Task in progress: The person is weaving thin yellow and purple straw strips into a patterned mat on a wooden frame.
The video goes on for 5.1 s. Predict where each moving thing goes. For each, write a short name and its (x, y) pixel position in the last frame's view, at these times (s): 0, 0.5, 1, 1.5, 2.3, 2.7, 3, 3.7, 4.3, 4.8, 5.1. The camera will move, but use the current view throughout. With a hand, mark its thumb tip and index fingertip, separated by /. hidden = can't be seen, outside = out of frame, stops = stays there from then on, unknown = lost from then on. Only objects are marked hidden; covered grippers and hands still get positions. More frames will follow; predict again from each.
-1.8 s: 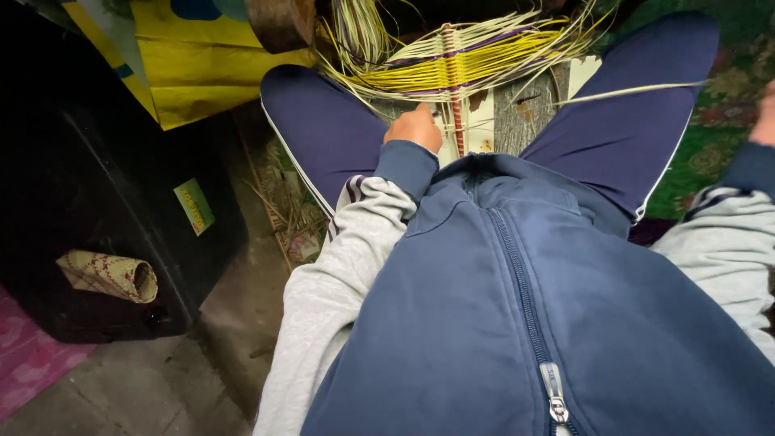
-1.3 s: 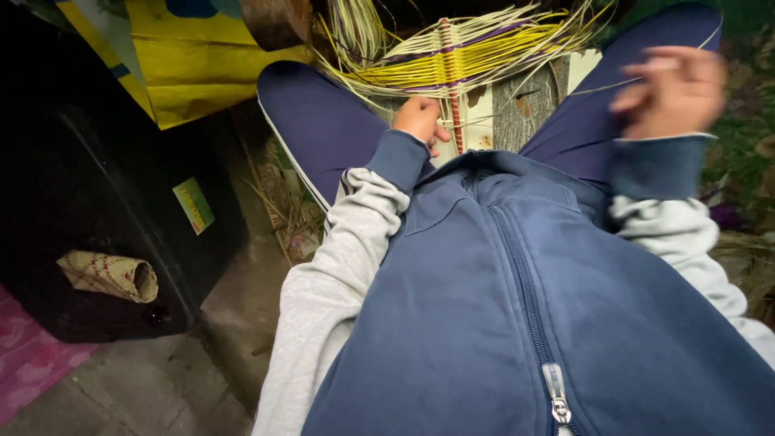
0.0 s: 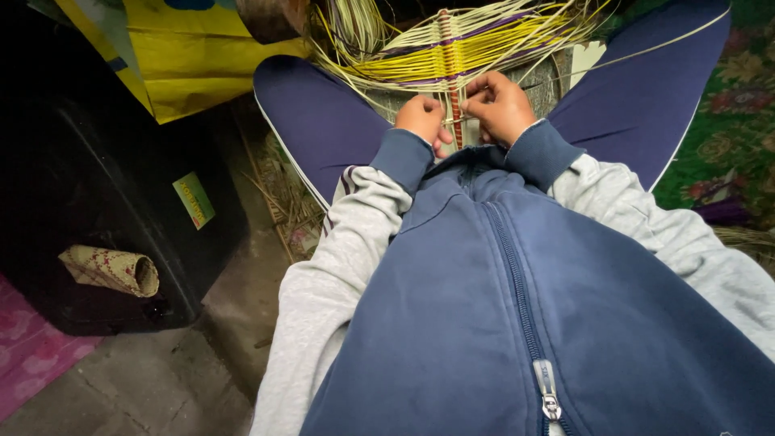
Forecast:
pale straw strip: (551, 80) (570, 76) (574, 58) stops
pale straw strip: hidden hidden (340, 4) (379, 11) (423, 83) (494, 24) (492, 54) (509, 33) (460, 66) (462, 64) (463, 60)
left hand: (437, 113)/(441, 110) (452, 114)/(455, 125) (353, 23)/(348, 21) (413, 23)/(413, 9) (395, 40)/(412, 34) (348, 49)/(357, 35) (433, 60)/(434, 58) (400, 52)/(398, 42) (443, 65)/(440, 65) (432, 60)/(429, 61) (432, 56)/(427, 53)
right hand: (467, 108)/(470, 93) (466, 112)/(473, 102) (487, 95)/(486, 87) (467, 78)/(463, 69) (446, 81)/(445, 86) outside (588, 6)/(571, 2) (569, 23)/outside (465, 71)/(468, 64) (479, 62)/(476, 58) (490, 54)/(486, 50)

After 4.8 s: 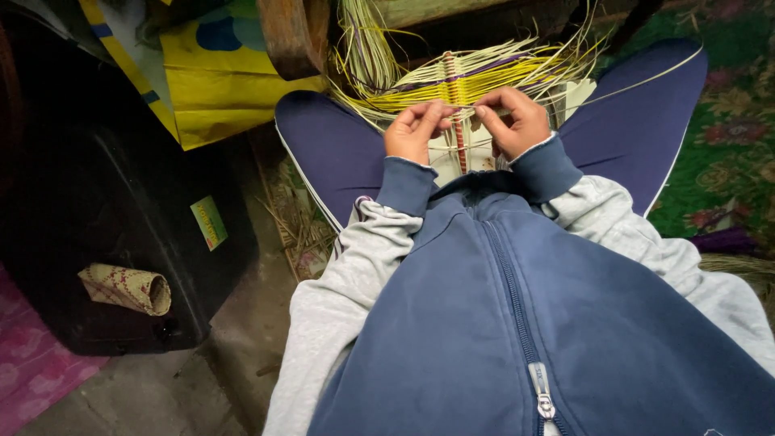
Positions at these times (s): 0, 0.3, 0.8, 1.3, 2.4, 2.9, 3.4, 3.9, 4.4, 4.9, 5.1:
pale straw strip: (466, 108) (468, 104) (465, 105) (467, 107) (470, 110) (466, 112) (466, 114) (463, 112) (467, 110) (495, 101) (492, 102)
left hand: (439, 104)/(436, 105) (439, 101)/(434, 98) (440, 105)/(436, 98) (457, 112)/(453, 108) (463, 115)/(461, 116) (466, 119)/(459, 122) (452, 124)/(444, 129) (419, 126)/(416, 129) (397, 122)/(393, 128) (438, 109)/(435, 75) (435, 117)/(440, 88)
right hand: (482, 106)/(480, 102) (492, 99)/(488, 96) (487, 102)/(484, 98) (478, 107)/(475, 102) (474, 112)/(476, 108) (465, 115)/(468, 113) (478, 107)/(484, 106) (499, 101)/(502, 99) (535, 89)/(538, 85) (505, 100)/(506, 97) (494, 108)/(496, 102)

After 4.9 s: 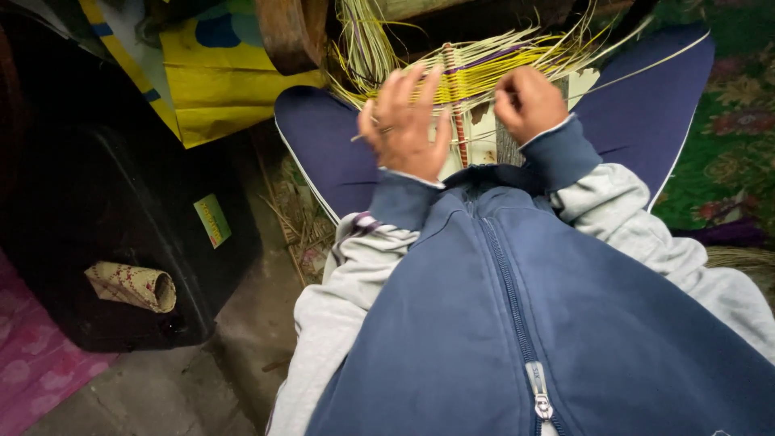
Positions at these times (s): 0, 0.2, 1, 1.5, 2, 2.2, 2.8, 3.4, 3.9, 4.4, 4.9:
pale straw strip: (494, 96) (490, 96) (472, 108) (480, 100) (497, 92) (527, 79) (489, 100) (502, 102) (549, 81) (485, 98) (471, 108)
left hand: (435, 105)/(430, 71) (431, 114)/(435, 84) (463, 112)/(457, 113) (437, 109)/(430, 114) (370, 120)/(370, 119) (373, 101)/(356, 66) (481, 108)/(474, 105) (482, 145)/(480, 159) (448, 210)/(451, 223) (479, 107)/(473, 92) (469, 114)/(464, 112)
right hand: (504, 94)/(504, 91) (493, 103)/(495, 96) (483, 113)/(483, 105) (513, 96)/(514, 92) (584, 63)/(584, 58) (560, 69)/(560, 65) (497, 104)/(497, 97) (515, 84)/(517, 82) (563, 71)/(565, 71) (494, 103)/(495, 98) (476, 113)/(479, 106)

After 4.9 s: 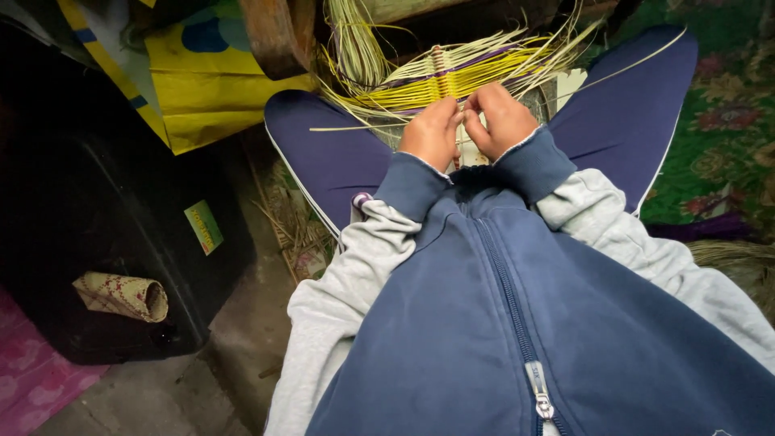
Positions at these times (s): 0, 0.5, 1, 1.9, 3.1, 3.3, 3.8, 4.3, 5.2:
pale straw strip: (464, 110) (452, 118) (436, 108) (479, 112) (465, 117) (456, 118) (469, 133) (468, 128) (531, 94)
left hand: (462, 116)/(457, 114) (442, 136)/(438, 144) (406, 133)/(418, 139) (453, 140)/(455, 130) (434, 134)/(437, 135) (432, 135)/(435, 134) (450, 155)/(448, 148) (446, 150)/(444, 149) (442, 152)/(446, 161)
right hand: (469, 115)/(472, 108) (458, 119)/(464, 114) (460, 130)/(456, 122) (462, 135)/(458, 127) (471, 135)/(463, 127) (453, 140)/(446, 128) (459, 141)/(444, 138) (455, 147)/(458, 134) (532, 94)/(548, 75)

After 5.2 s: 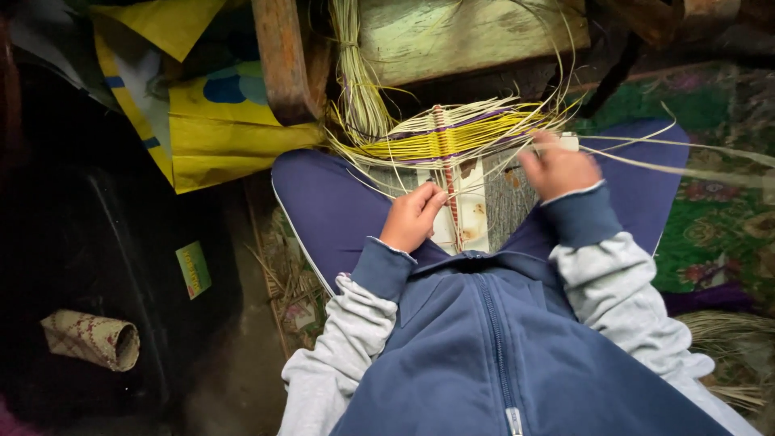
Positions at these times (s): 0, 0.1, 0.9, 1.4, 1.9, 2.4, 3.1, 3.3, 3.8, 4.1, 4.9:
pale straw strip: (521, 151) (501, 170) (467, 183) (453, 178) (459, 180) (458, 183) (464, 190) (455, 191) (453, 189) (456, 177) (450, 183)
left hand: (442, 197)/(446, 205) (440, 195)/(446, 203) (444, 194)/(447, 191) (407, 190)/(410, 190) (422, 188)/(421, 165) (457, 194)/(451, 196) (410, 195)/(412, 196) (438, 190)/(439, 191) (435, 189)/(437, 192) (392, 187)/(395, 189) (449, 189)/(446, 191)
right hand: (522, 152)/(535, 137) (492, 177)/(498, 169) (458, 191)/(454, 186) (462, 177)/(464, 173) (460, 181)/(461, 176) (454, 189)/(454, 184) (555, 136)/(562, 108) (467, 186)/(461, 160) (464, 176)/(466, 172) (542, 145)/(543, 139) (450, 185)/(451, 183)

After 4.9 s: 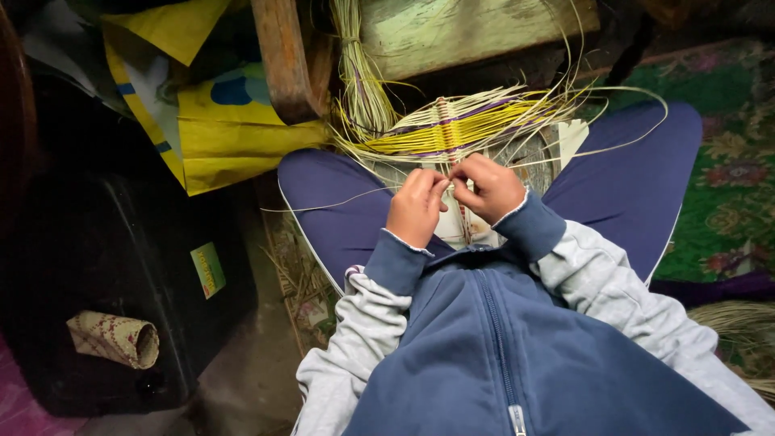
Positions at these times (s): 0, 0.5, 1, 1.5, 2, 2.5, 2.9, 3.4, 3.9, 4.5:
pale straw strip: (451, 178) (452, 169) (455, 174) (454, 172) (445, 167) (465, 158) (465, 159) (478, 158) (463, 173) (462, 173)
left hand: (449, 183)/(447, 186) (391, 184)/(393, 185) (460, 179)/(459, 164) (451, 180)/(448, 178) (398, 176)/(399, 177) (439, 172)/(438, 165) (439, 167)/(431, 159) (454, 178)/(453, 174) (456, 177)/(462, 175) (454, 176)/(455, 171)
right hand: (451, 180)/(452, 178) (506, 147)/(506, 144) (459, 176)/(461, 171) (460, 174)/(462, 172) (495, 153)/(498, 149) (502, 154)/(505, 148) (521, 146)/(520, 141) (541, 129)/(549, 118) (471, 166)/(471, 160) (469, 171)/(470, 161)

